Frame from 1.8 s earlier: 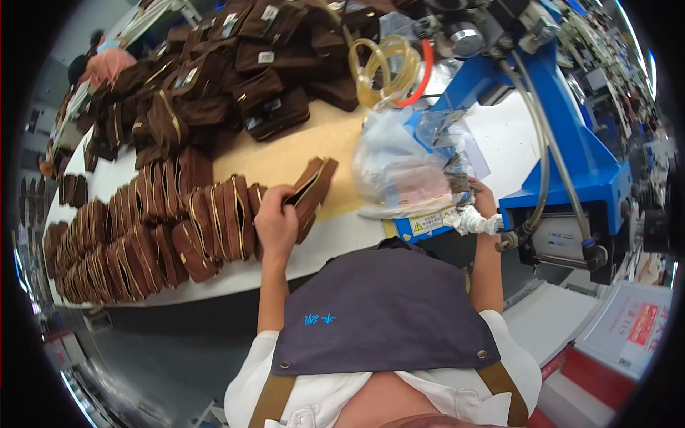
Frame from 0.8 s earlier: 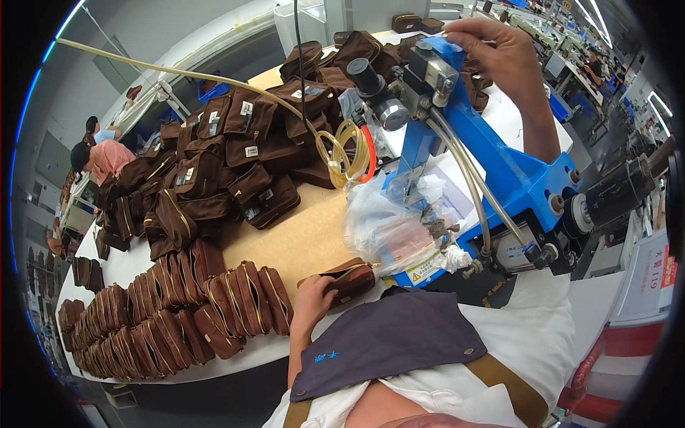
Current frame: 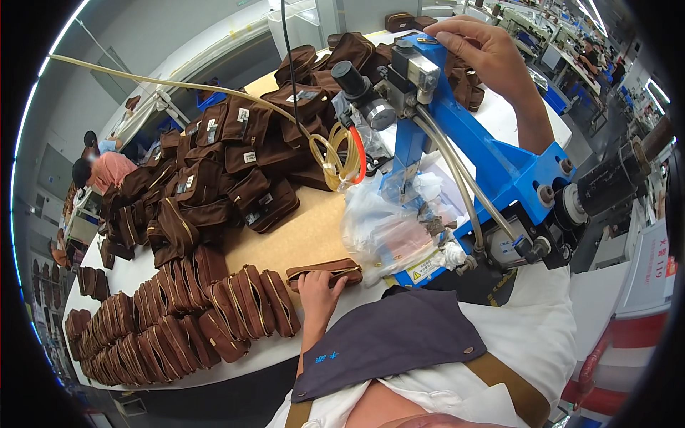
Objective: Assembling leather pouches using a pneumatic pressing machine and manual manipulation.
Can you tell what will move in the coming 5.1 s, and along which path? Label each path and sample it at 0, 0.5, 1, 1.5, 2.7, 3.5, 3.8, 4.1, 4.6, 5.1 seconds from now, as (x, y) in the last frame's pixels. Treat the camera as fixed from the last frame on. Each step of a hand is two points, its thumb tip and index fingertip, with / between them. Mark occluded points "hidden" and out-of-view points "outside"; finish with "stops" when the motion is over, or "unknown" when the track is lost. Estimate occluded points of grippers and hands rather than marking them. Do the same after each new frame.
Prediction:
brown zippered pouch: (324, 275) (325, 274) (325, 279) (326, 283) (327, 279) (442, 329) (462, 288) (468, 267) (459, 270) (454, 274)
left hand: (344, 280)/(331, 281) (343, 270)/(342, 267) (345, 276)/(349, 265) (359, 277)/(354, 268) (362, 286)/(362, 282) (451, 309)/(450, 305) (462, 262)/(455, 261) (466, 233)/(461, 237) (462, 233)/(460, 236) (456, 238)/(449, 239)
right hand: (446, 39)/(433, 33) (442, 33)/(440, 33) (451, 36)/(440, 26) (447, 47)/(431, 34) (369, 281)/(370, 274) (450, 323)/(444, 301) (464, 278)/(468, 261) (469, 253)/(466, 237) (468, 254)/(460, 236) (458, 268)/(466, 239)

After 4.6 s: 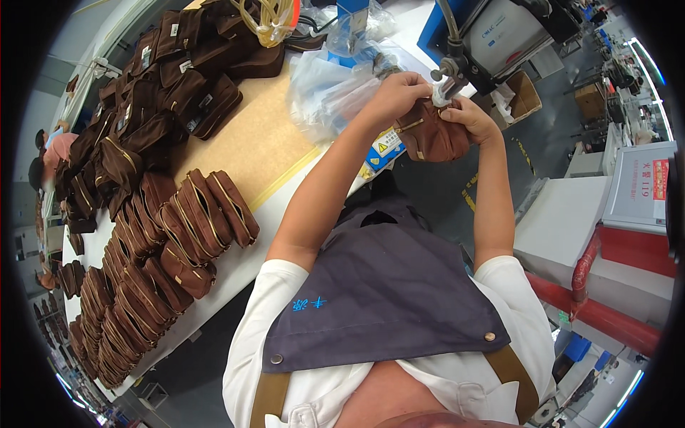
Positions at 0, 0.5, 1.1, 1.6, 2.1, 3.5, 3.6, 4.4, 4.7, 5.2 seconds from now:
brown zippered pouch: (433, 132) (426, 133) hidden hidden hidden (424, 36) stops
brown zippered pouch: (207, 212) (207, 212) (207, 212) (207, 212) (208, 205) (304, 197) (304, 198) (308, 169) stops
left hand: (430, 89)/(428, 95) (423, 93)/(415, 97) (232, 220)/(220, 213) (236, 209)/(222, 204) (240, 208)/(233, 205) (318, 191)/(306, 185) (321, 190)/(308, 183) (350, 174)/(332, 162) stops
right hand: (440, 113)/(428, 99) (432, 127)/(436, 97) (472, 61)/(482, 41) (443, 93)/(443, 81) (355, 132)/(355, 129) unknown

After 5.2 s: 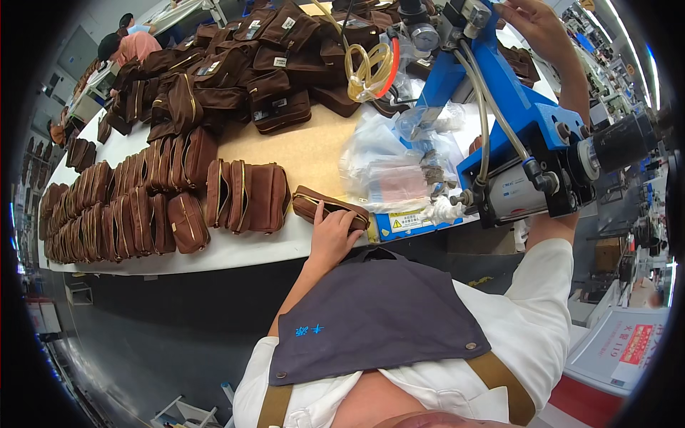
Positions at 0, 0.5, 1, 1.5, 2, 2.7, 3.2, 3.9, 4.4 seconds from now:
brown zippered pouch: (331, 211) (330, 212) (331, 214) (326, 217) (308, 210) (308, 215) (308, 216) (403, 260) (443, 247)
left hand: (360, 232)/(354, 214) (358, 233)/(351, 218) (360, 235)/(352, 219) (365, 230)/(363, 216) (318, 219)/(330, 193) (342, 227)/(340, 214) (342, 228)/(344, 219) (397, 246)/(398, 240) (445, 227)/(441, 223)
right hand: (499, 6)/outside outside outside (461, 229)/(458, 227) (375, 225)/(374, 222) (355, 233)/(352, 232) (352, 226)/(354, 223) (399, 255)/(389, 217) (444, 248)/(450, 225)

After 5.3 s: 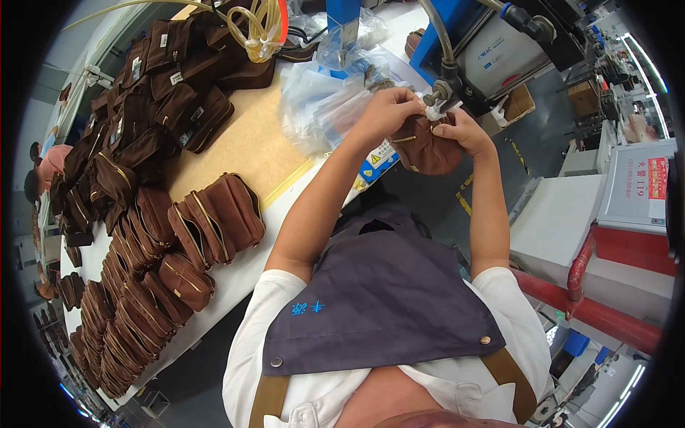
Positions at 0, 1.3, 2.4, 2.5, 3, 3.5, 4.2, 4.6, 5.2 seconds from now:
brown zippered pouch: (428, 144) hidden (408, 63) stops
brown zippered pouch: (210, 227) (210, 227) (271, 207) (272, 206) (264, 197) (289, 195) stops
left hand: (421, 105)/(420, 109) (254, 220)/(233, 206) (253, 227)/(245, 217) (256, 220)/(246, 214) (289, 193)/(271, 179) (315, 198)/(306, 192) (313, 181)/(313, 180) (322, 182)/(321, 172) (329, 180)/(323, 175)
right hand: (434, 131)/(424, 112) (476, 72)/(486, 57) (329, 151)/(328, 150) (326, 152)/(326, 150) (414, 144)/(412, 139) outside outside outside outside

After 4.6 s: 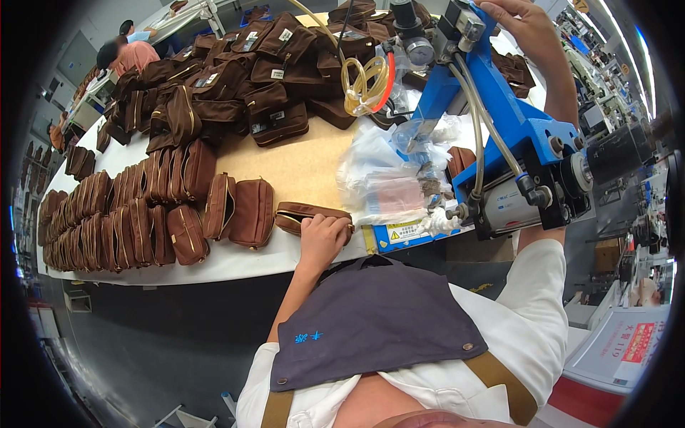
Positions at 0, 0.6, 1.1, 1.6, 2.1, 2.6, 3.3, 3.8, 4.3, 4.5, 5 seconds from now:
brown zippered pouch: (315, 223) (313, 222) (309, 224) (321, 218) (311, 221) (418, 267) (445, 245) (438, 243) (439, 244) (433, 242) (526, 241)
left hand: (343, 231)/(347, 222) (350, 233)/(348, 226) (345, 238)/(345, 234) (342, 219)/(335, 212) (349, 228)/(343, 218) (416, 267)/(420, 260) (450, 210)/(448, 213) (454, 209)/(453, 209) (454, 206)/(450, 209) (451, 208)/(445, 211) (284, 209)/(276, 193)
right hand: (490, 7)/(487, 6) (494, 11)/(489, 5) (513, 108)/(512, 102) (391, 238)/(387, 235) (354, 223)/(355, 213) (422, 279)/(413, 252) (454, 235)/(455, 211) (455, 233)/(457, 210) (454, 229)/(456, 208) (437, 235)/(453, 214) (524, 228)/(535, 219)

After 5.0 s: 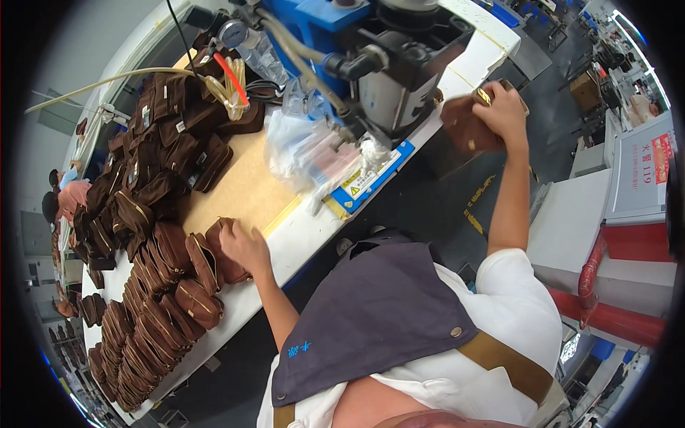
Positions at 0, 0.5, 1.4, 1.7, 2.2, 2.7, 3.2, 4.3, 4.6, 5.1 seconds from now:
brown zippered pouch: (476, 120) (434, 111) (366, 104) stops
brown zippered pouch: (227, 253) (227, 253) (227, 253) (227, 253) (227, 253) (227, 253) (226, 251) (266, 258) stops
clear plastic bag of gold hardware: (314, 156) (314, 156) (328, 149) (319, 159) (314, 160) (325, 154) stops
left hand: (252, 230)/(237, 221) (261, 265)/(242, 257) (319, 197)/(317, 190) (320, 211)/(320, 204) (305, 221)/(303, 218) (320, 210)/(317, 214) (264, 241)/(245, 236) (262, 249)/(256, 250) (280, 243)/(270, 246) (291, 253)/(277, 251)
right hand: (475, 108)/(481, 93) (441, 95)/(440, 80) (351, 134)/(351, 126) (361, 142)/(363, 130) (338, 167)/(336, 165) (317, 189)/(317, 188) (334, 190)/(331, 185) outside outside outside

